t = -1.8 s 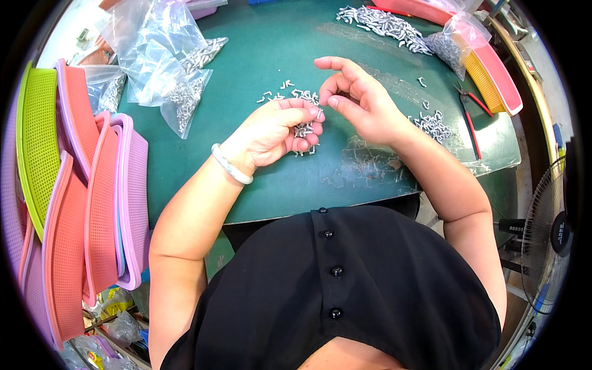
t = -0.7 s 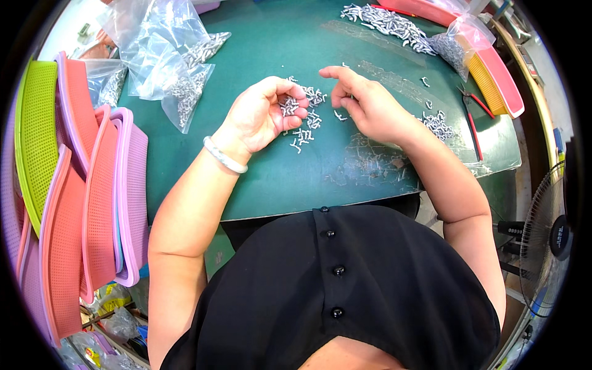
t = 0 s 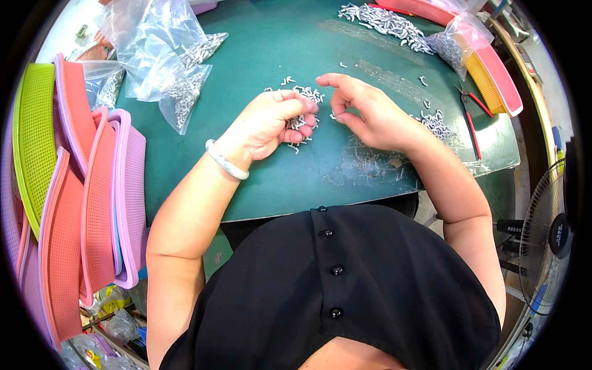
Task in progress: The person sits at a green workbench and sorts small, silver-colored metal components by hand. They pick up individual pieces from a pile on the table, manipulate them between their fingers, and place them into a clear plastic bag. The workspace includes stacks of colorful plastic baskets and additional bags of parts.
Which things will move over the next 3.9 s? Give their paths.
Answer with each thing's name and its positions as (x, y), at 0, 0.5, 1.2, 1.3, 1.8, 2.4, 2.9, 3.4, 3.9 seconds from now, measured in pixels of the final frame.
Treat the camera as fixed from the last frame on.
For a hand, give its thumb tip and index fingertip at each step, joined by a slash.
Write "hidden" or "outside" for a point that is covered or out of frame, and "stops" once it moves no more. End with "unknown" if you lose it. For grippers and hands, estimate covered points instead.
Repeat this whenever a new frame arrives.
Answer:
handful of small silver metal parts: (296, 122) (301, 126) (301, 121) (302, 122) (302, 127) (275, 102) (282, 109) (291, 121) (294, 127)
left hand: (309, 102)/(315, 109) (317, 108)/(318, 111) (306, 108)/(314, 107) (308, 107)/(316, 108) (314, 108)/(317, 112) (278, 83)/(282, 87) (286, 93)/(289, 92) (307, 102)/(310, 106) (311, 110)/(315, 112)
right hand: (345, 115)/(322, 81) (342, 113)/(325, 78) (342, 109)/(324, 73) (340, 110)/(323, 73) (339, 105)/(324, 68) (315, 140)/(296, 95) (353, 112)/(329, 87) (341, 115)/(322, 93) (341, 114)/(320, 95)

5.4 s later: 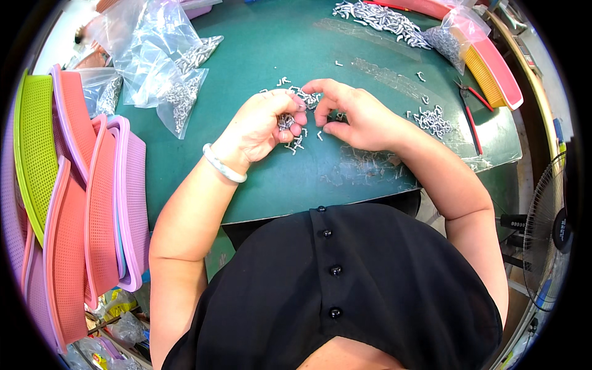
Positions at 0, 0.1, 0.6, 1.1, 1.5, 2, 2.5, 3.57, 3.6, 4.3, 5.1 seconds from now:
handful of small silver metal parts: (285, 121) (285, 119) (297, 136) (294, 132) (292, 123) (293, 130) (296, 133) (296, 135) (297, 135) stops
left hand: (296, 104)/(301, 106) (291, 100)/(297, 102) (314, 115)/(317, 123) (309, 112)/(312, 118) (296, 107)/(306, 109) (308, 110)/(314, 115) (311, 115)/(317, 118) (312, 115)/(316, 121) (313, 115)/(316, 121) (312, 111)/(318, 113) (317, 111)/(320, 115)
right hand: (331, 128)/(309, 92) (330, 128)/(305, 94) (330, 114)/(308, 83) (337, 113)/(315, 92) (338, 113)/(315, 93) (336, 113)/(315, 91) (336, 110)/(314, 85) (331, 117)/(308, 82) (330, 117)/(308, 80) (345, 114)/(322, 92) (331, 107)/(313, 72)

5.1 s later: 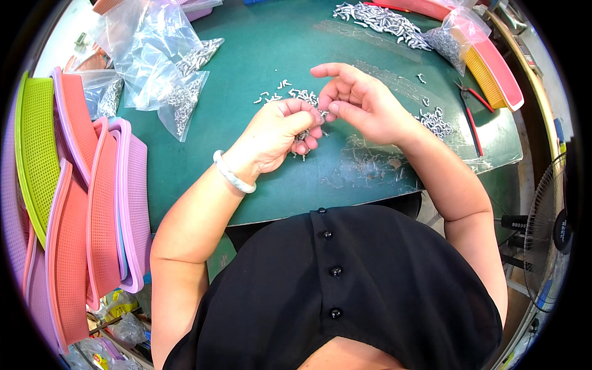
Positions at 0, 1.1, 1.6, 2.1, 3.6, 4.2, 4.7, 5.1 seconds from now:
handful of small silver metal parts: (302, 135) (294, 124) (286, 117) (290, 116) (301, 130) (299, 131) (294, 122) (289, 120)
left hand: (318, 114)/(321, 118) (305, 99)/(307, 108) (289, 93)/(294, 103) (292, 95)/(298, 101) (313, 108)/(319, 114) (314, 112)/(316, 116) (299, 105)/(300, 108) (296, 102)/(299, 101)
right hand: (332, 110)/(314, 75) (330, 115)/(312, 81) (327, 129)/(308, 95) (330, 110)/(316, 75) (332, 111)/(311, 69) (333, 112)/(313, 65) (341, 108)/(314, 88) (341, 112)/(317, 90)

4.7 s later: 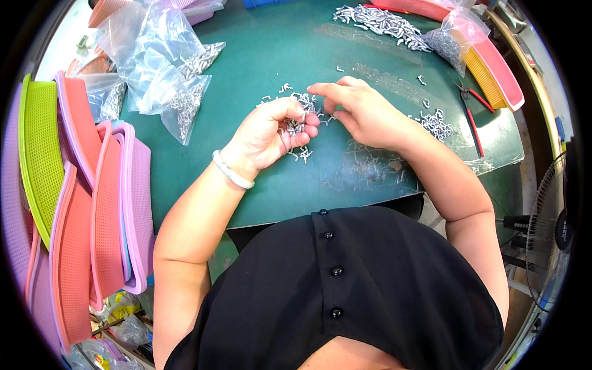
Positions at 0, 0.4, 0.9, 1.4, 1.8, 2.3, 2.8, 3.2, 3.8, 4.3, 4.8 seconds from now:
left hand: (300, 109)/(301, 111) (297, 106)/(301, 105) (307, 110)/(311, 112) (309, 111)/(312, 114) (313, 118)/(319, 121) (311, 118)/(321, 122) (303, 107)/(311, 111) (303, 106)/(311, 109) (311, 115)/(319, 122) (307, 111)/(313, 118) (293, 103)/(296, 108)
right hand: (342, 111)/(315, 91) (342, 115)/(318, 93) (339, 112)/(320, 87) (339, 115)/(321, 90) (336, 119)/(315, 86) (344, 114)/(320, 84) (383, 108)/(362, 88) (337, 107)/(319, 90) (327, 111)/(306, 86) (333, 123)/(309, 99) (337, 114)/(317, 96)

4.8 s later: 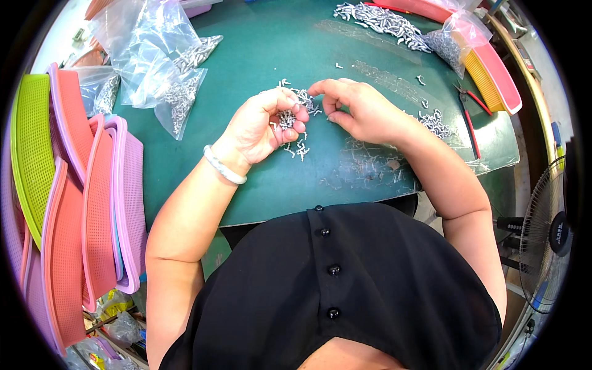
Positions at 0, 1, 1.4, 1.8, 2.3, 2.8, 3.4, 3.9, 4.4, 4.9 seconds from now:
left hand: (291, 99)/(294, 104) (290, 99)/(295, 105) (308, 109)/(310, 115) (305, 107)/(310, 113) (303, 103)/(312, 117) (303, 99)/(307, 107) (306, 103)/(311, 108) (306, 103)/(312, 111) (303, 101)/(309, 107) (300, 99)/(308, 106)
right hand: (335, 111)/(316, 93) (332, 119)/(311, 100) (330, 111)/(312, 80) (328, 108)/(312, 74) (328, 108)/(308, 77) (328, 104)/(310, 78) stops

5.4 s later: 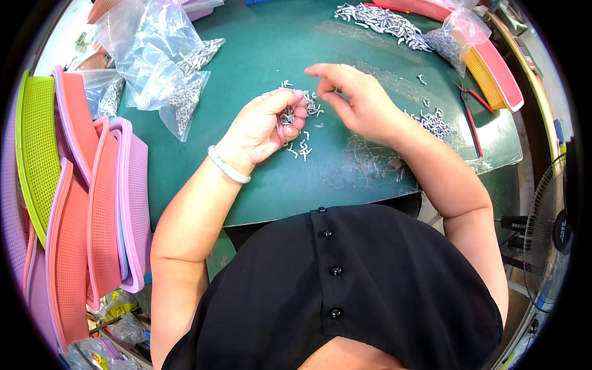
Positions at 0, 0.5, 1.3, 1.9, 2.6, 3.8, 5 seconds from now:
handful of small silver metal parts: (286, 117) (286, 120) (293, 124) (294, 133) (297, 130) (298, 130) (284, 113)
left hand: (298, 92)/(300, 101) (299, 99)/(305, 106) (301, 102)/(312, 107) (310, 111)/(315, 118) (310, 105)/(318, 108) (310, 105)/(320, 108) (280, 92)/(284, 103)
right hand: (329, 96)/(314, 75) (327, 106)/(309, 85) (319, 106)/(306, 84) (337, 118)/(312, 97) (326, 109)/(310, 74) (326, 106)/(311, 68) (343, 105)/(318, 86)

